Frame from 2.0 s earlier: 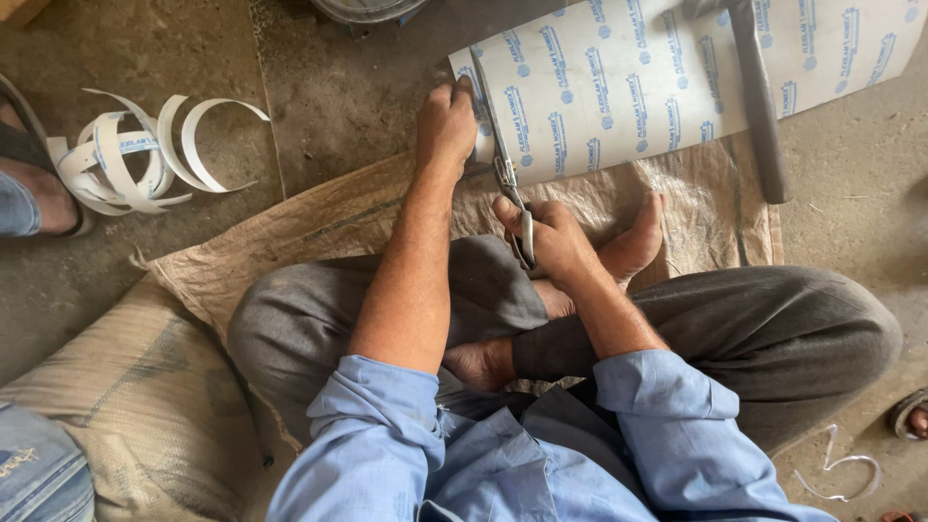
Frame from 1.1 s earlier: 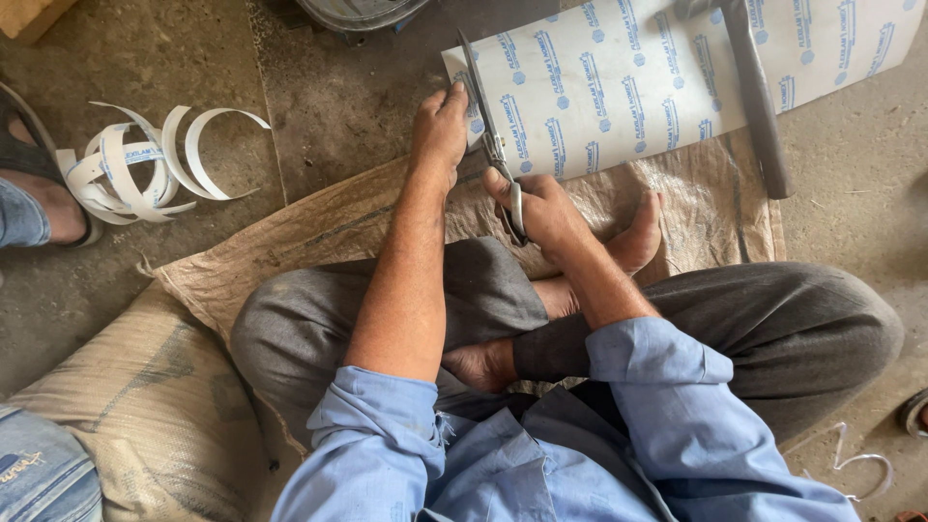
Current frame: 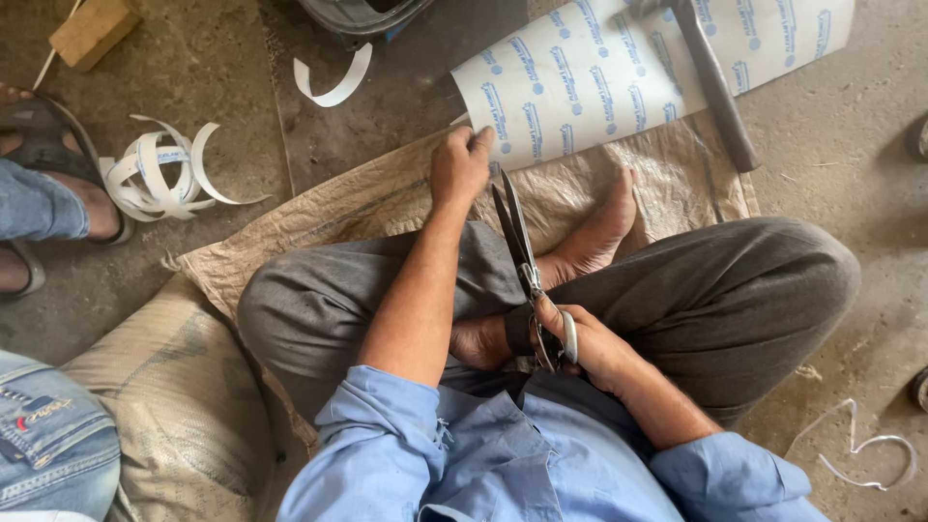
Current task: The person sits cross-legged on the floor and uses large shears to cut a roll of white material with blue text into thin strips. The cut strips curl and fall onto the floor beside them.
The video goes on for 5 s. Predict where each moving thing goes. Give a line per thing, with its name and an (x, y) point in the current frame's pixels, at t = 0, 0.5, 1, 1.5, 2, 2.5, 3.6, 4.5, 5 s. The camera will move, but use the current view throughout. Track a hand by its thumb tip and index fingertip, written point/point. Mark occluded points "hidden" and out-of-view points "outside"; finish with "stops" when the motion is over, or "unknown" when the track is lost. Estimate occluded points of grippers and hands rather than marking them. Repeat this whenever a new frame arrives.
large metal shears: (529, 278) (514, 222) (512, 209) (509, 213) (497, 192) (491, 170) (484, 142) (487, 146) (529, 262)
white sheet with blue text: (652, 70) (633, 62) (623, 57) (623, 58) (616, 58) (618, 55) (612, 36) (629, 30) (639, 38)
left hand: (489, 127)/(482, 138) (466, 110)/(477, 117) (462, 112)/(479, 124) (463, 116)/(478, 126) (458, 120)/(475, 128) (460, 121)/(473, 130) (441, 71)/(458, 88) (309, 94)/(313, 104) (492, 126)/(473, 131)
right hand: (544, 300)/(535, 341) (519, 249)/(519, 285) (507, 236)/(515, 259) (504, 243)/(521, 279) (492, 215)/(506, 251) (486, 193)/(500, 231) (472, 168)/(493, 203) (474, 202)/(500, 220) (548, 282)/(533, 322)

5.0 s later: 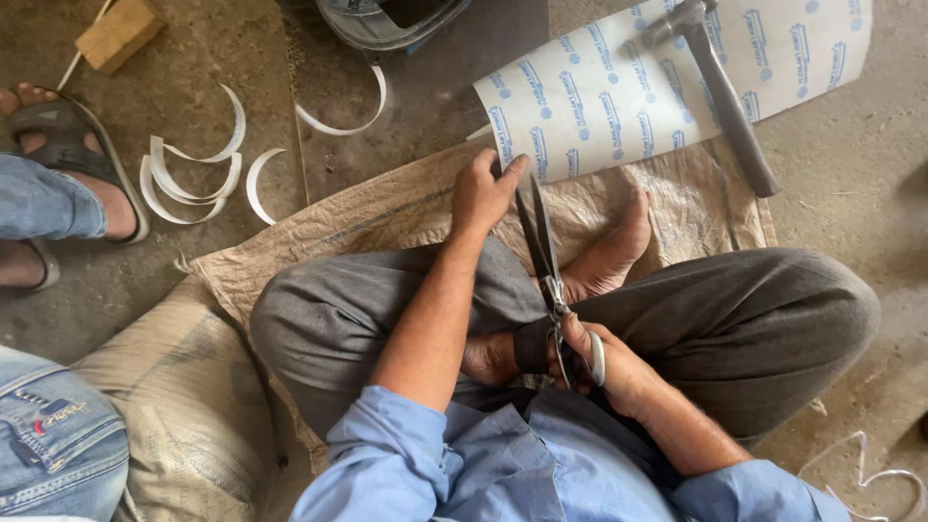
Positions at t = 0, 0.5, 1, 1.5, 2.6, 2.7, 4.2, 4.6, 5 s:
large metal shears: (552, 293) (534, 260) (530, 227) (528, 230) (510, 164) (509, 164) (501, 143) (545, 209) (554, 300)
white sheet with blue text: (676, 81) (653, 93) (650, 93) (653, 91) (652, 82) (648, 83) (652, 76) (676, 87) (666, 90)
curled white strip: hidden hidden hidden hidden hidden hidden hidden (293, 102) (204, 87)
left hand: (519, 154)/(499, 156) (492, 133)/(505, 140) (489, 133)/(503, 141) (488, 135)/(502, 144) (484, 137)/(502, 147) (485, 137)/(502, 148) (459, 85)/(473, 96) (278, 87)/(272, 103) (517, 139)/(506, 146)
right hand: (572, 316)/(553, 352) (542, 287)/(534, 322) (528, 253)/(526, 287) (525, 255)/(529, 293) (503, 184)/(508, 225) (502, 185)/(508, 225) (491, 167)/(500, 197) (545, 245)/(540, 274) (576, 317)/(554, 357)

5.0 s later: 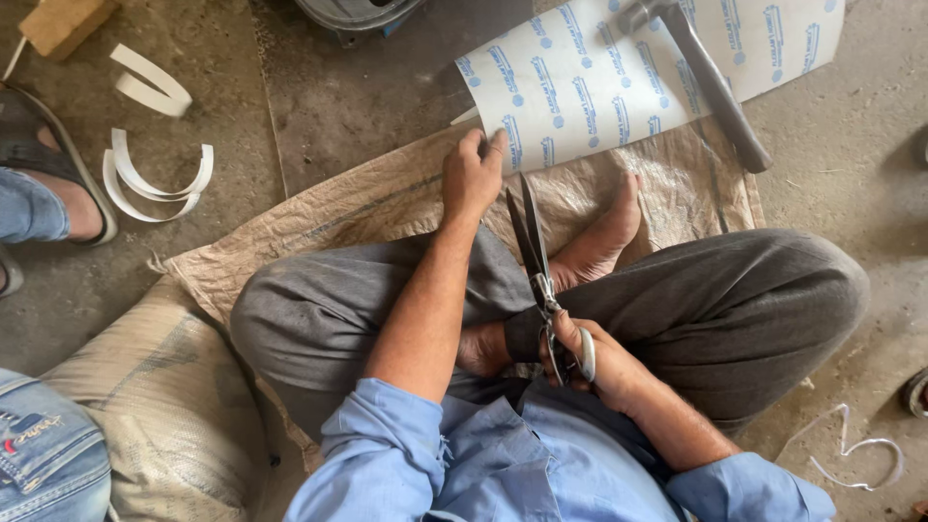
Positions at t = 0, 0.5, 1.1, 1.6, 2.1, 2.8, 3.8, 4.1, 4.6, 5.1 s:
large metal shears: (544, 293) (523, 216) (520, 216) (514, 193) (506, 177) (493, 131) (502, 119) (529, 183) (553, 298) (534, 227)
white sheet with blue text: (652, 73) (641, 72) (640, 75) (638, 72) (632, 65) (632, 48) (650, 57) (650, 57) (668, 74) (655, 86)
curled white strip: hidden hidden hidden hidden hidden hidden (418, 134) (262, 117) (214, 64) (214, 64)
left hand: (501, 127)/(489, 135) (477, 112)/(490, 118) (474, 115)/(491, 121) (473, 120)/(490, 125) (471, 119)/(486, 123) (469, 117)/(487, 125) (405, 116)/(419, 120) (242, 106)/(261, 114) (505, 130)/(496, 138) (489, 120)/(499, 124)
right hand: (566, 310)/(546, 350) (525, 247)/(523, 281) (519, 242)/(524, 282) (512, 218)/(519, 257) (501, 197)/(509, 236) (488, 151)/(492, 179) (496, 145)/(499, 175) (536, 215)/(514, 253) (573, 313)/(553, 355) (536, 247)/(532, 288)

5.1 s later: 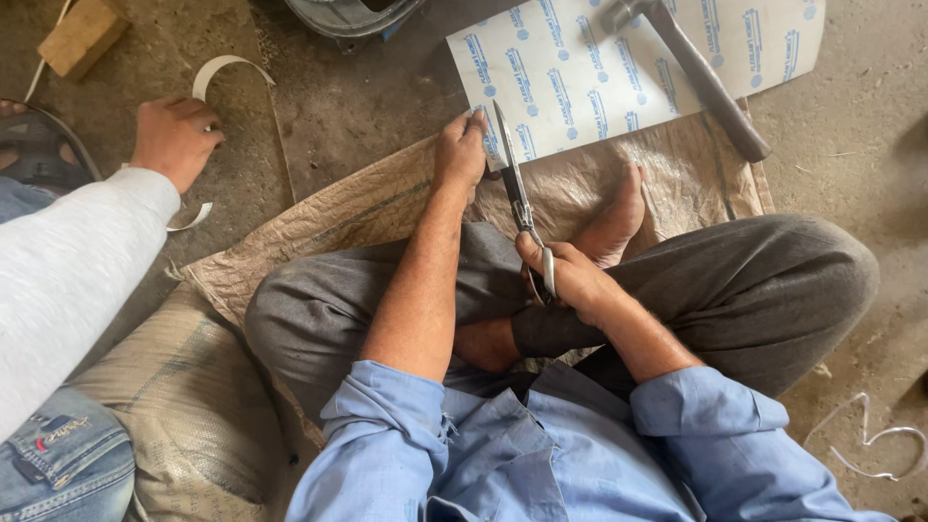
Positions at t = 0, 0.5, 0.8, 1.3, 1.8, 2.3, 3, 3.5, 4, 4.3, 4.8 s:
large metal shears: (523, 216) (519, 213) (518, 214) (506, 183) (495, 155) (504, 160) (492, 135) (483, 124) (541, 244) (553, 287) (536, 277)
white sheet with blue text: (638, 67) (633, 67) (630, 64) (626, 57) (623, 58) (635, 51) (628, 47) (642, 52) (642, 52) (642, 52) (632, 63)
curled white strip: hidden hidden hidden hidden hidden hidden hidden (447, 112) (309, 97) (335, 102) hidden
left hand: (478, 111)/(489, 115) (475, 112)/(488, 117) (474, 116)/(488, 124) (471, 117)/(487, 123) (470, 119)/(483, 124) (462, 64)/(463, 81) (451, 58)/(463, 71) (418, 62)/(433, 82) (363, 82)/(341, 85) (482, 129)/(456, 120) (486, 99)/(495, 116)
right hand: (525, 236)/(524, 278) (516, 235)/(521, 276) (513, 243)/(525, 279) (503, 206)/(512, 244) (487, 175)/(495, 211) (492, 184)/(506, 217) (480, 157)/(491, 177) (479, 154)/(490, 184) (559, 267)/(540, 302) (569, 305)/(558, 345) (550, 293)/(539, 334)

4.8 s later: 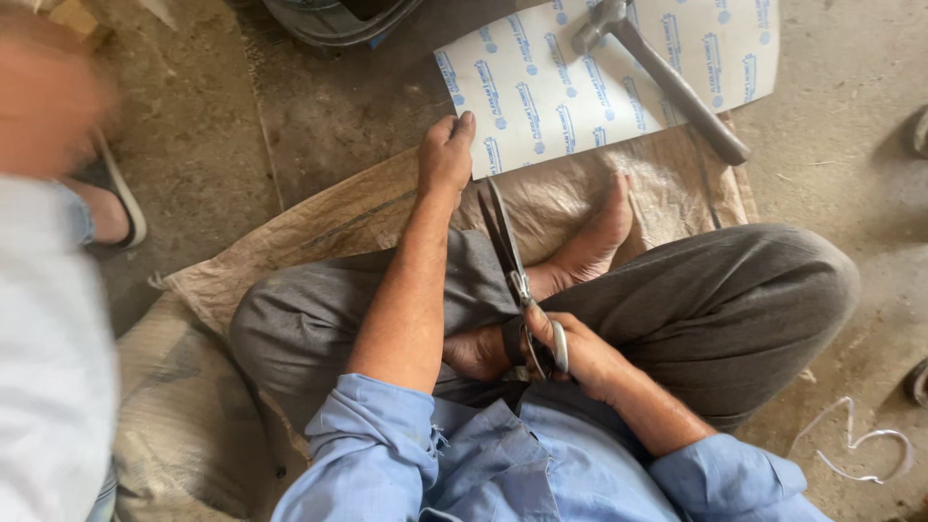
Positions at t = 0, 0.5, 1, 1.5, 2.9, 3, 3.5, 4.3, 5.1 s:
large metal shears: (521, 290) (506, 220) (503, 223) (494, 192) (474, 151) (469, 135) (470, 132) (522, 273) (512, 222)
white sheet with blue text: (612, 75) (608, 77) (607, 77) (605, 72) (593, 64) (592, 62) (602, 59) (613, 73) (607, 72)
curled white strip: hidden hidden hidden hidden hidden hidden (402, 134) (120, 40) hidden
left hand: (469, 112)/(478, 128) (458, 115)/(470, 122) (455, 119)/(469, 127) (454, 124)/(468, 131) (445, 119)/(463, 127) (445, 121)/(462, 130) (388, 134)/(396, 140) (476, 128)/(484, 145) (467, 127)/(483, 143)
right hand: (534, 306)/(524, 346) (503, 244)/(509, 284) (499, 250)/(509, 290) (493, 220)/(505, 261) (460, 163)/(462, 175) (460, 151)/(460, 168) (466, 154)/(466, 184) (534, 291)/(525, 334) (511, 245)/(514, 283)

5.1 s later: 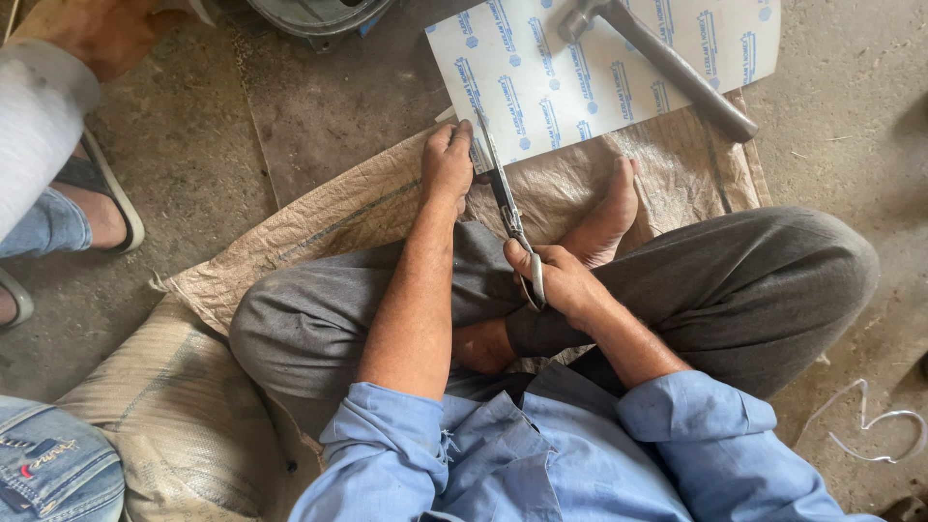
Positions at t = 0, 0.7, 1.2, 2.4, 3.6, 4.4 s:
large metal shears: (510, 219) (496, 183) (486, 167) (466, 122) (511, 228) (511, 216)
white sheet with blue text: (606, 62) (600, 57) (590, 55) (583, 55) (599, 63) (602, 63)
curled white strip: hidden hidden hidden (438, 97) (141, 74) hidden
right hand: (510, 242)/(514, 281) (493, 209)/(502, 248) (483, 185)/(490, 220) (458, 137)/(466, 173) (519, 247)/(514, 289) (507, 241)/(516, 279)

